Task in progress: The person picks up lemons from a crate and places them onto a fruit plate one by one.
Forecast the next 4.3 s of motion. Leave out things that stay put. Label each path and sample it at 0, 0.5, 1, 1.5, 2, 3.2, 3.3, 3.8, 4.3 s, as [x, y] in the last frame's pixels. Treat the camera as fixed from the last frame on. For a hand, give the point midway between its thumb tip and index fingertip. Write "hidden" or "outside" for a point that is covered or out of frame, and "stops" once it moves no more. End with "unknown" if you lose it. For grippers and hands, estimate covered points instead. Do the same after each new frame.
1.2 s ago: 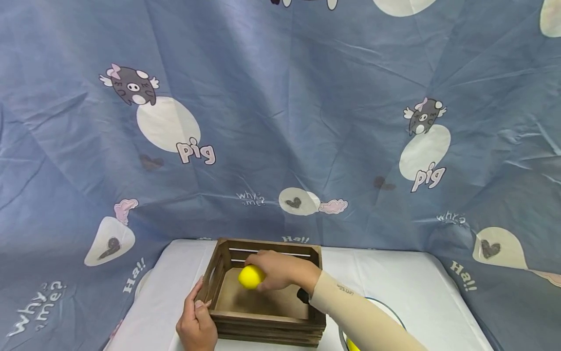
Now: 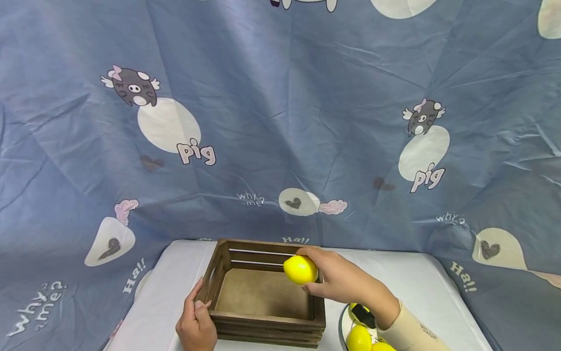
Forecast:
yellow lemon: [301, 269] [355, 272] [388, 298] [387, 306] [383, 306] stops
right hand: [294, 272] [345, 274] [378, 296] [379, 305] [375, 307] [374, 306] [375, 306] [377, 304] [379, 306]

